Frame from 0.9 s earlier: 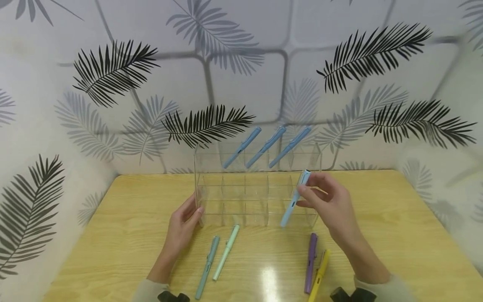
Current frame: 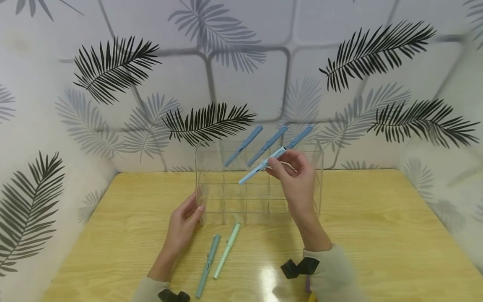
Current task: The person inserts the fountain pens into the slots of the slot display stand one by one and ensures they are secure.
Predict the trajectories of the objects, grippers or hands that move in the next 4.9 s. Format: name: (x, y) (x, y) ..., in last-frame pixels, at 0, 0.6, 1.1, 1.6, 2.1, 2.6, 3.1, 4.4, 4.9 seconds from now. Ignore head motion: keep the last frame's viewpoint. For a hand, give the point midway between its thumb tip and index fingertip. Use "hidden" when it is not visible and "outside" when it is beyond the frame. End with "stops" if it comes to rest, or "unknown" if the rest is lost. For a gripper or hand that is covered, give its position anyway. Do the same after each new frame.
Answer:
light blue fountain pen: (263, 165) (250, 172) (242, 174) (241, 175) (245, 176) stops
purple fountain pen: (308, 280) (308, 280) (308, 280) (308, 280) (308, 280) (308, 280) (308, 280) (308, 280) (308, 266)
right hand: (273, 159) (260, 164) (250, 164) (249, 165) (253, 169) (256, 170) (274, 168) (313, 220) (307, 237)

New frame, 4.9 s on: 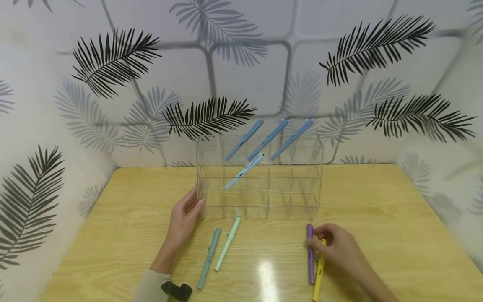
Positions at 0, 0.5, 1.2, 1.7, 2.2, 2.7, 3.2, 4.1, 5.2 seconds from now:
purple fountain pen: (311, 254) (308, 255) (303, 242) (299, 231) (301, 216) (297, 202) (290, 175) (281, 162) (266, 168)
yellow fountain pen: (320, 270) (339, 295) (325, 255) stops
right hand: (306, 230) (291, 233) (290, 227) (287, 213) (290, 194) (288, 183) (293, 162) (289, 155) (275, 158)

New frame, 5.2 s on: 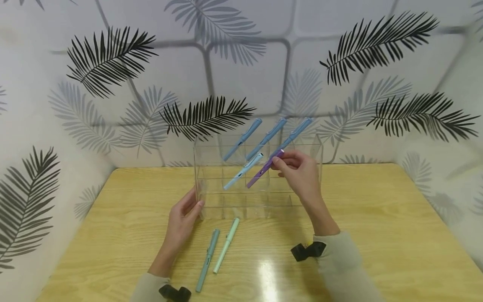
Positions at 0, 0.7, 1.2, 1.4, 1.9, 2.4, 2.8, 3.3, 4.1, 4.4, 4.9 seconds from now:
pale mint green fountain pen: (226, 246) (226, 246) (226, 246) (226, 246) (226, 246) (226, 246) (226, 246) (226, 246) (228, 246) (236, 245) (236, 242)
right hand: (274, 158) (277, 162) (278, 161) (283, 160) (297, 168) (280, 186) (255, 203) (240, 220) (230, 226) (232, 227) (228, 228)

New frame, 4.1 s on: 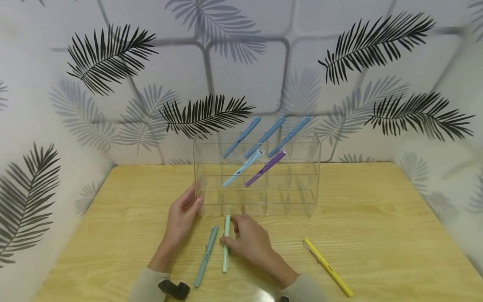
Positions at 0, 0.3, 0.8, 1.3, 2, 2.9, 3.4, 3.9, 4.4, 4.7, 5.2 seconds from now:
pale mint green fountain pen: (226, 243) (234, 242) (234, 239) (237, 236) (241, 217) (277, 193) (297, 172) (307, 156) (292, 162) (288, 164) (287, 167)
right hand: (229, 223) (231, 224) (227, 225) (229, 223) (234, 206) (277, 177) (303, 157) (317, 147) (301, 153) (295, 155) (294, 156)

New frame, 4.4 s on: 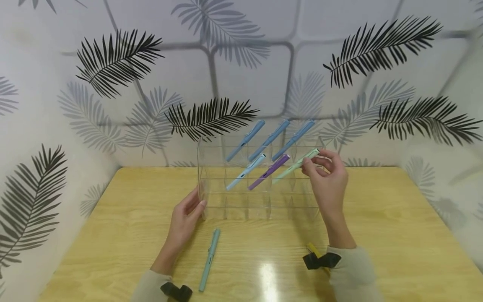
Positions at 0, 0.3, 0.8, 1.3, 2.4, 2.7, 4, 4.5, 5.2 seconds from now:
right hand: (305, 156) (299, 158) (298, 160) (297, 163) (299, 154) (299, 154) (304, 157) (311, 156) (311, 198)

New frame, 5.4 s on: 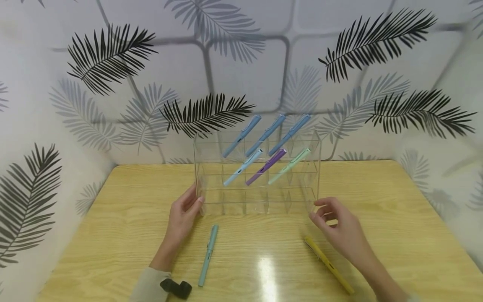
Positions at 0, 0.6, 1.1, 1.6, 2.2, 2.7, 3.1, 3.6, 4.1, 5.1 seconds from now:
yellow fountain pen: (329, 265) (329, 265) (325, 260) (316, 247) (300, 240) (289, 226) (276, 211) (265, 194) (258, 182) (242, 187)
right hand: (307, 205) (307, 239) (310, 245) (303, 229) (287, 216) (281, 202) (273, 188) (268, 173) (267, 166) (255, 175)

